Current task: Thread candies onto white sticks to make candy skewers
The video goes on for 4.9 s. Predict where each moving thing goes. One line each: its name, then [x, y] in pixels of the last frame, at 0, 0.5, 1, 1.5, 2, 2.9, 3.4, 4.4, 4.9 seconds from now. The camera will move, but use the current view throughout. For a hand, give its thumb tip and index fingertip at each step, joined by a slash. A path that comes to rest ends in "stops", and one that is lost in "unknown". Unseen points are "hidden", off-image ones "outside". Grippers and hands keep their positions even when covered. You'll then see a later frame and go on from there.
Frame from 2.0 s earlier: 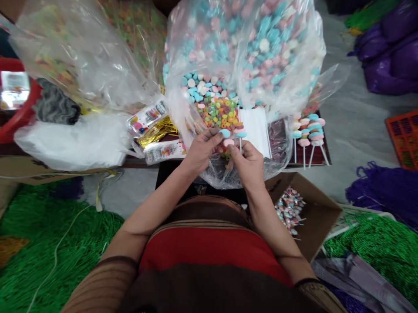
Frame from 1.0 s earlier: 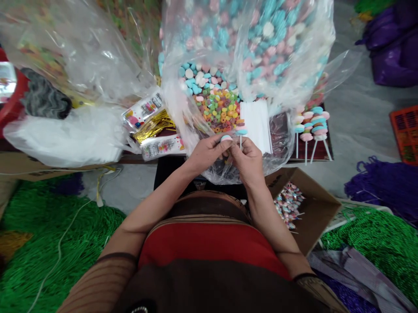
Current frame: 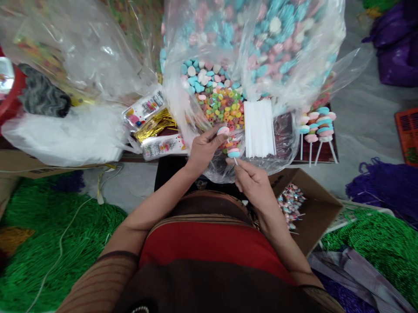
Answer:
candy skewer on a white stick: [233, 151] [233, 155] [238, 150] [253, 147] [254, 147] [246, 147] [234, 147] [233, 148] [232, 154]
pink and blue marshmallow: [223, 131] [226, 138] [236, 137] [252, 136] [254, 137] [245, 137] [230, 139] [229, 140] [227, 149]
left hand: [227, 131]/[227, 126] [230, 138]/[233, 133] [231, 137]/[236, 131] [224, 111]/[218, 113] [216, 107]/[213, 110] [220, 112]/[222, 115] [218, 112]/[218, 109] [227, 115]/[225, 114] [229, 129]/[226, 127]
right hand: [232, 166]/[221, 161] [234, 167]/[223, 165] [232, 155]/[229, 164] [251, 154]/[241, 160] [253, 156]/[242, 161] [245, 156]/[235, 163] [235, 157]/[225, 161] [235, 160]/[225, 164] [235, 166]/[231, 173]

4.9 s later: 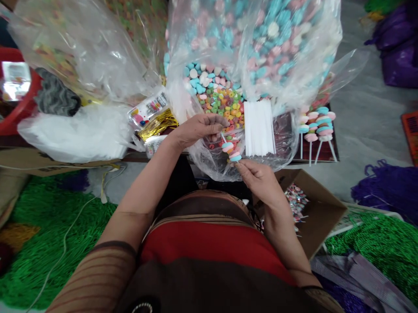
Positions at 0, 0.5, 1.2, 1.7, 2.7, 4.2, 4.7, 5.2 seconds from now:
candy skewer on a white stick: [232, 152] [233, 152] [232, 147] [231, 149] [236, 148] [249, 141] [248, 139] [248, 136]
pink and blue marshmallow: [227, 147] [228, 148] [228, 141] [227, 143] hidden [249, 135] [248, 134] [248, 130]
left hand: [229, 128]/[226, 126] [229, 127]/[226, 127] [220, 116]/[224, 118] [209, 115]/[221, 112] [232, 130]/[238, 128] [202, 97]/[205, 100] [196, 75]/[200, 77] [201, 83]/[205, 86]
right hand: [234, 163]/[231, 171] [236, 162]/[232, 170] [232, 157]/[226, 164] [232, 158]/[226, 164] [234, 154]/[228, 163] [247, 153]/[246, 157] [246, 152]/[245, 157] [248, 147]/[247, 156]

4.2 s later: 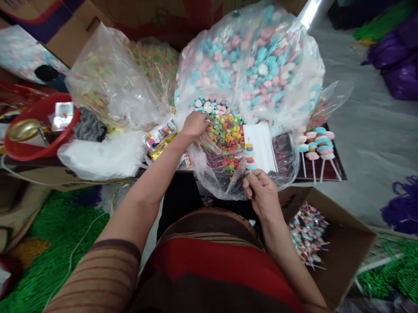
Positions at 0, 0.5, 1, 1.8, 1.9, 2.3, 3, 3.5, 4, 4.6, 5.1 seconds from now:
candy skewer on a white stick: [250, 161] [249, 158] [249, 155] [252, 140] [251, 141] [248, 141] [239, 143] [238, 145] [237, 145] [235, 147] [235, 163]
pink and blue marshmallow: [249, 155] [248, 153] [247, 150] [251, 134] [250, 137] [248, 137] [239, 138] [237, 139] [236, 141] [234, 142] [234, 160]
pink and white marshmallow: hidden hidden hidden [237, 162] [236, 164] [230, 160] [227, 158] [229, 160] [231, 158] [228, 157] [215, 147]
left hand: [206, 121]/[209, 123] [201, 104]/[205, 105] [206, 109]/[209, 111] [243, 154]/[237, 151] [243, 157]/[238, 154] [235, 154]/[228, 151] [227, 150]/[224, 149] [226, 155]/[231, 152] [229, 152]/[227, 148] [232, 160]/[234, 156] [217, 143]/[216, 145]
right hand: [247, 172]/[247, 175] [247, 171]/[247, 175] [249, 167]/[249, 174] [243, 151]/[241, 155] [242, 153]/[240, 155] [238, 155]/[238, 157] [229, 155]/[234, 162] [230, 155]/[233, 164] [228, 158]/[231, 162] [228, 159]/[230, 161] [236, 176]/[228, 180]

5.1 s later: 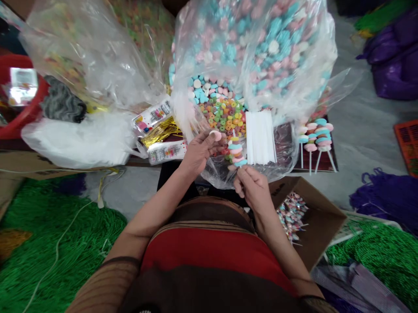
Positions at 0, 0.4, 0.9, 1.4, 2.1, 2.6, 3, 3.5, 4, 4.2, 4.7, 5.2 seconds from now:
candy skewer on a white stick: [236, 152] [226, 158] [228, 158] [229, 158] [231, 157] [225, 152] [228, 155] [232, 153] [227, 153] [227, 154] [225, 155] [323, 138]
pink and blue marshmallow: [235, 149] [224, 155] [226, 155] [227, 154] [229, 155] [221, 150] [220, 152] [224, 150] [224, 149] [224, 151] [221, 153] hidden
pink and white marshmallow: [216, 135] [217, 135] [216, 136] [219, 138] [223, 144] [216, 138] [217, 139] [220, 140] [219, 138] [218, 141] [218, 141] hidden
left hand: [218, 130]/[216, 133] [219, 131]/[218, 132] [219, 134]/[219, 133] [221, 138]/[221, 134] [225, 145]/[227, 144] [218, 135]/[220, 134] [217, 137]/[220, 133] [221, 140]/[224, 134] [211, 124]/[221, 134] [216, 127]/[220, 140] [220, 132]/[221, 136] [222, 136]/[221, 131]
right hand: [237, 166]/[228, 170] [229, 171]/[220, 175] [231, 171]/[223, 175] [230, 171]/[222, 175] [235, 169]/[227, 175] [229, 164]/[229, 166] [230, 164]/[222, 171] [234, 163]/[227, 169] [231, 165]/[226, 167] [232, 165]/[226, 169] [226, 164]/[223, 173] [309, 148]/[297, 148]

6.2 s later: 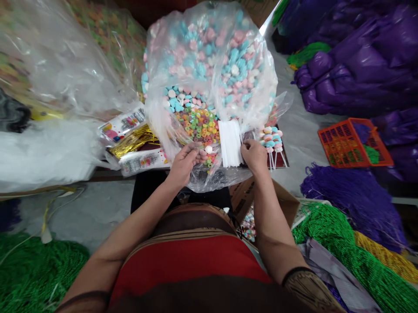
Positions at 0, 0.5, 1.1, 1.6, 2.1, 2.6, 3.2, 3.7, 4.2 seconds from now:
white stick: hidden [253, 142] [210, 160] [239, 161] [247, 171] [240, 177] [235, 177] [236, 161] [228, 154]
white marshmallow: [209, 150] [209, 150] [209, 150] [209, 150] [196, 128] [184, 110] [187, 109] [189, 108] [211, 148]
blue marshmallow: hidden hidden hidden hidden hidden hidden hidden [191, 112] [214, 151]
left hand: [201, 147]/[200, 146] [202, 148]/[201, 146] [208, 149]/[208, 143] [213, 157]/[207, 163] [207, 150]/[210, 148] [182, 109]/[183, 110] [175, 106]/[175, 101] [184, 111]/[186, 107] [211, 151]/[210, 148]
right hand: [244, 145]/[240, 143] [255, 150]/[251, 146] [213, 171]/[211, 174] [258, 167]/[246, 159] [252, 160]/[245, 163] [240, 163]/[236, 170] [238, 164]/[231, 169] [233, 157]/[226, 158] [215, 153]/[213, 148]

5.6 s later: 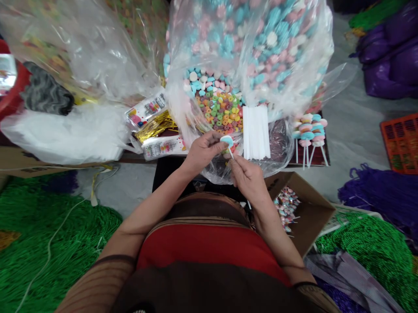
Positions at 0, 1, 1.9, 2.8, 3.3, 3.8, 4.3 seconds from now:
white stick: [232, 156] [236, 150] [259, 146] [231, 149] [237, 149] [243, 146] [230, 147]
white marshmallow: [227, 142] [236, 150] [259, 147] [232, 151] [237, 149] [244, 149] [232, 150]
blue marshmallow: [225, 140] [237, 154] [259, 150] [233, 155] [238, 154] [244, 152] [233, 153]
green gummy ring: hidden hidden hidden [221, 123] [235, 144] [243, 145] [230, 146]
left hand: [231, 141]/[224, 141] [231, 152]/[237, 147] [223, 137]/[223, 139] [217, 121]/[216, 123] [233, 145]/[235, 143] [216, 117]/[214, 120] [229, 121]/[219, 123]
right hand: [229, 160]/[220, 160] [236, 156]/[234, 167] [255, 155]/[249, 161] [232, 162]/[226, 168] [235, 159]/[228, 165] [242, 158]/[234, 164] [230, 159]/[223, 164]

